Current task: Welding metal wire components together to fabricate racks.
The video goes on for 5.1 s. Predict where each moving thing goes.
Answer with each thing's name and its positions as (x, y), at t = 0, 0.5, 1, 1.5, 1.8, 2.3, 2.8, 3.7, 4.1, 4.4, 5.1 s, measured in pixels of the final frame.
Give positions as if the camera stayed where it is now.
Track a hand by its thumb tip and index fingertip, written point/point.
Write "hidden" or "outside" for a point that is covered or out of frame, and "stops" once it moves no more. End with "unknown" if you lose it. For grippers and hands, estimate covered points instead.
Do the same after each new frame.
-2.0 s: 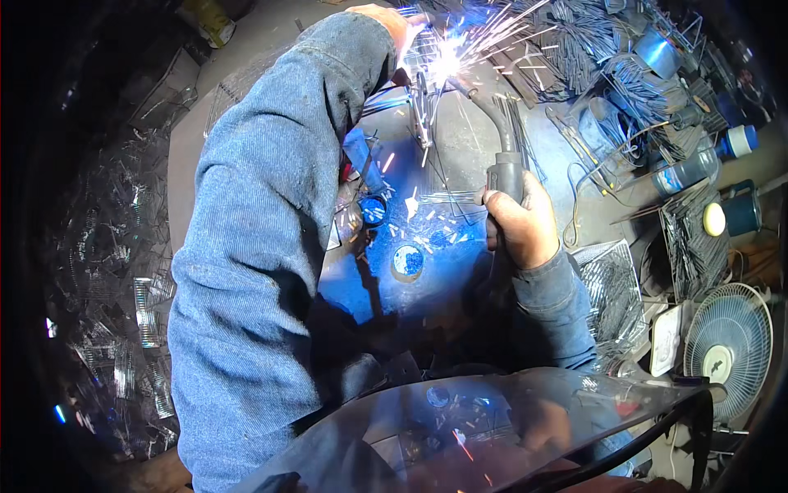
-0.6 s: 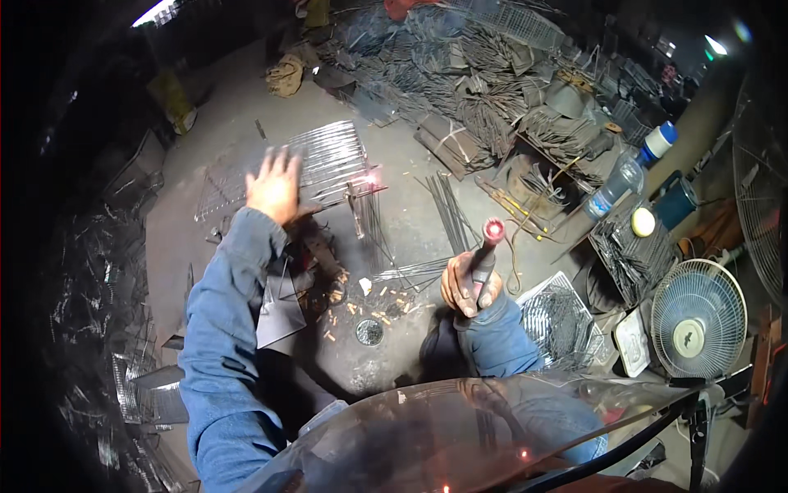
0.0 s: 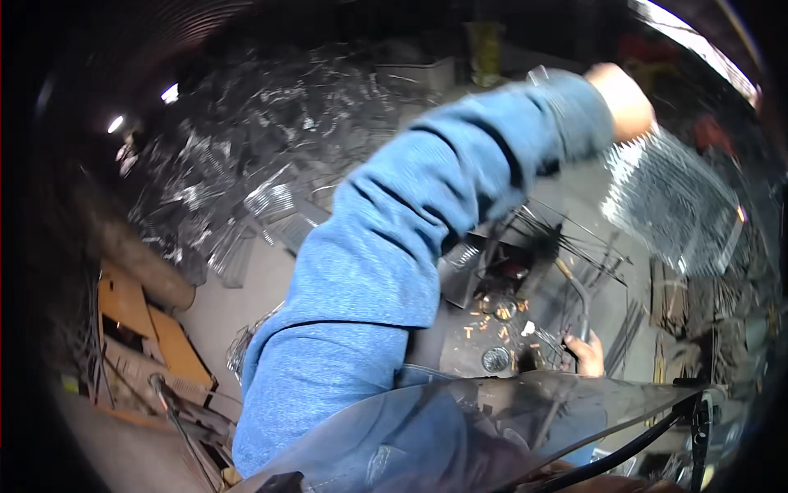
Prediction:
welding torch: (582, 328) (566, 330) (538, 384) (493, 401) (469, 412) stops
long wire rack basket: hidden hidden (344, 266) (365, 274) (385, 210) (535, 204) (578, 196) (569, 206) stops
small wire end panel: hidden hidden hidden hidden hidden hidden hidden hidden hidden (290, 369) (345, 303)
rotating metal rod jig: (566, 240) (566, 240) (566, 240) (566, 240) (566, 240) (566, 240) (566, 240) (559, 258) (593, 244) (597, 233) (555, 252)
left hand: (628, 127)/(623, 126) (234, 43)/(218, 39) (390, 343)/(388, 320) (346, 265)/(342, 258) (323, 212)/(320, 201) (450, 168)/(417, 124) (517, 161)/(513, 168) (501, 282)/(502, 277) (286, 363)/(280, 368) (284, 355)/(276, 350) (329, 289)/(331, 283)
right hand: (572, 338)/(573, 331) (563, 336)/(565, 330) (534, 393)/(536, 390) (490, 416)/(504, 409) (460, 354)/(465, 322) (659, 286)/(635, 265) (654, 220)/(648, 226) (575, 269)/(583, 258) (612, 267)/(629, 263) (619, 265)/(636, 259) (593, 284)/(604, 272)

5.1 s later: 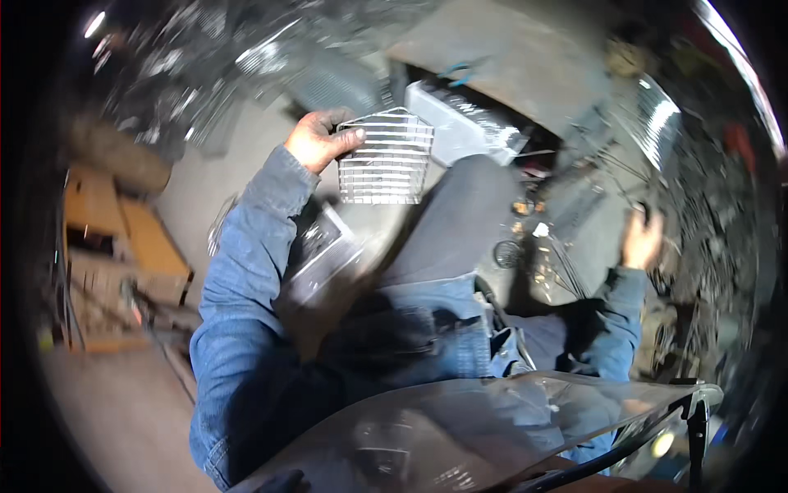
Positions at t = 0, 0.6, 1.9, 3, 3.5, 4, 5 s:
welding torch: (500, 316) (500, 316) hidden (649, 281) (649, 281) (656, 279) (653, 273)
long wire rack basket: (646, 117) (646, 117) (637, 129) (625, 127) (622, 127) (627, 125) (627, 121)
small wire end panel: (384, 158) (617, 179) (618, 170) (611, 161) stops
rotating metal rod jig: (609, 160) (670, 164) (670, 164) hidden hidden hidden hidden
left hand: (368, 137)/(365, 131) (652, 105)/(644, 102) (627, 177)/(652, 155) (619, 166)/(645, 146) (614, 165)/(639, 140) (616, 164)/(643, 145) (621, 162)/(635, 133)
right hand: (641, 206)/(650, 199) (636, 220)/(638, 219) (452, 295)/(456, 286) (632, 304)/(635, 279) (630, 306)/(635, 279) (640, 295)/(634, 284) (629, 291)/(634, 274)

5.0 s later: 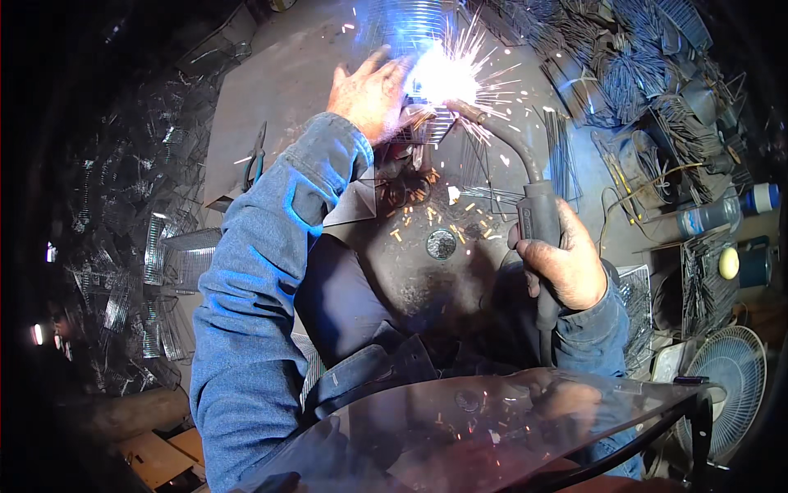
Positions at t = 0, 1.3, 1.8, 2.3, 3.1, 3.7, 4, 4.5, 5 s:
welding torch: (539, 207) (547, 149) (544, 149) (564, 138) (534, 152) (524, 151) (498, 231) (453, 340) (453, 340)
long wire rack basket: (406, 52) (399, 34) (398, 33) (394, 35) (390, 36) (399, 31) (438, 42) (401, 44) (409, 49)
small wire end panel: (412, 118) (495, 56) (495, 54) hidden hidden hidden hidden hidden hidden
rotating metal rod jig: hidden (413, 67) (418, 70) (423, 74) hidden hidden hidden (404, 92) (406, 100)
left hand: (424, 105)/(412, 61) (503, 66)/(510, 27) (497, 65)/(497, 29) (470, 62)/(468, 14) (448, 36)/(470, 16) (459, 51)/(473, 18) (484, 46)/(470, 2) (375, 37)/(367, 27) (397, 44)/(379, 26)
right hand: (529, 248)/(527, 215) (539, 158)/(539, 144) (536, 158)/(534, 149) (559, 146)/(551, 138) (534, 157)/(525, 152) (518, 157)/(519, 157) (512, 206)/(524, 195) (624, 323)/(628, 325) (643, 355)/(650, 346)

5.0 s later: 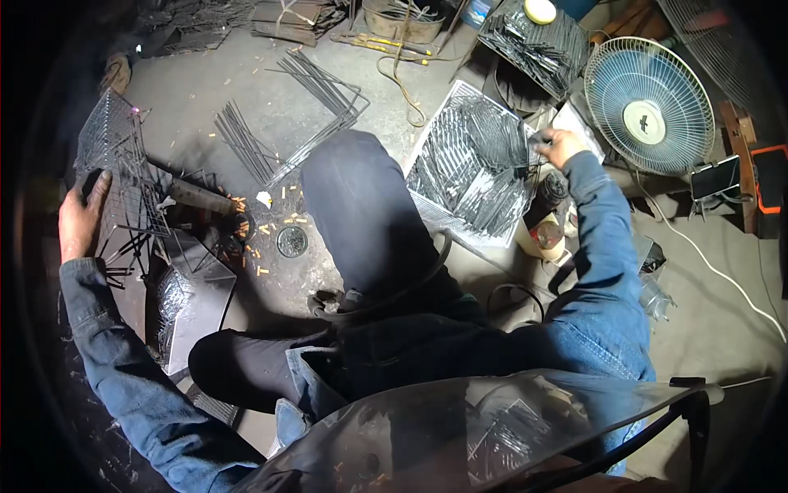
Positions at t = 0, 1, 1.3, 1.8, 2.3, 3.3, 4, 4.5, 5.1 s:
welding torch: (363, 313) (363, 313) (363, 313) (363, 313) (363, 313) (292, 289) (229, 178) (214, 206) (217, 209)
long wire rack basket: (111, 173) (80, 229) (80, 229) (80, 229) (96, 203) (101, 205) (106, 208) stops
small wire end panel: (507, 148) (173, 225) (146, 219) (139, 202) (158, 207) (154, 232) stops
rotating metal rod jig: (142, 203) (92, 287) (92, 287) hidden hidden (97, 240) hidden hidden hidden
left hand: (106, 177)/(94, 175) (156, 282)/(130, 274) (121, 247)/(96, 220) (113, 234)/(96, 207) (158, 197)/(118, 172) (147, 223)/(115, 185) (143, 232)/(109, 192) (141, 236)/(115, 202) (142, 237)/(109, 204)
right hand: (538, 151)/(538, 138) (209, 195)/(211, 182) (178, 177)/(183, 168) (169, 158)/(175, 149) (184, 180)/(187, 170) (309, 297)/(306, 292) (250, 184)/(248, 176) (235, 213)/(232, 196) (243, 226)/(234, 204)

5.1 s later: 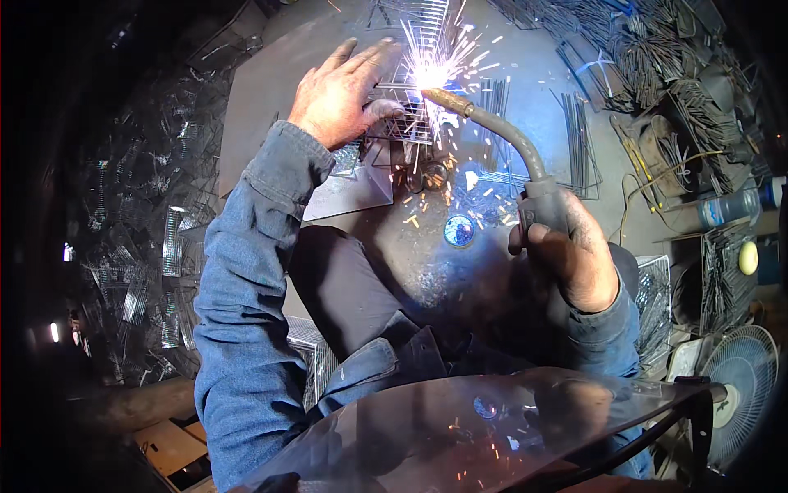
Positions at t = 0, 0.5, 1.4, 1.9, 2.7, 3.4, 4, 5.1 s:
welding torch: (543, 205) (528, 215) (523, 223) (644, 155) (599, 109) (596, 112) (603, 114) (598, 137)
long wire rack basket: (406, 55) (407, 65) (407, 65) (433, 48) (403, 21) (399, 27) (391, 16) (396, 17)
small wire end panel: (401, 116) (406, 117) (402, 117) (466, 95) (522, 37) hidden hidden hidden
left hand: (394, 107)/(392, 50) (394, 106)/(397, 44) (391, 109)/(395, 46) (477, 48)/(442, 28) (495, 29)/(533, 7) (497, 15)/(488, 0) (492, 46)/(501, 8) (483, 47)/outside
right hand: (536, 231)/(526, 198) (529, 233)/(514, 243) (502, 257)/(503, 236) (630, 171)/(617, 161) (571, 133)/(574, 126) (565, 136)/(568, 129) (577, 137)/(571, 132) (578, 159)/(572, 151)

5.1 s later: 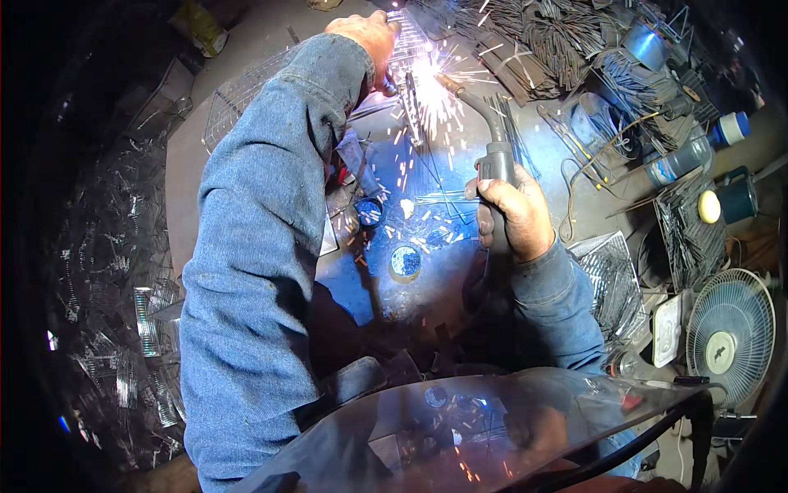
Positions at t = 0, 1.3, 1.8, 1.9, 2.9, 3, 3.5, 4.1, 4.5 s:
welding torch: (497, 165) (474, 190) hidden hidden (423, 318) (413, 325) (401, 352) hidden hidden
long wire rack basket: (293, 74) outside hidden hidden hidden hidden hidden hidden hidden
long wire rack basket: hidden hidden (194, 362) (194, 362) (205, 324) (198, 344) (102, 343) (290, 79) (311, 66)
left hand: (381, 85)/(394, 27) outside unknown
right hand: (489, 184)/(484, 174) (474, 154)/(470, 156) (484, 147)/(479, 147) (497, 145)/(491, 145) (440, 326)/(445, 309) (429, 331)/(433, 313) (395, 312)/(396, 284) outside/(443, 2) outside/(432, 6)

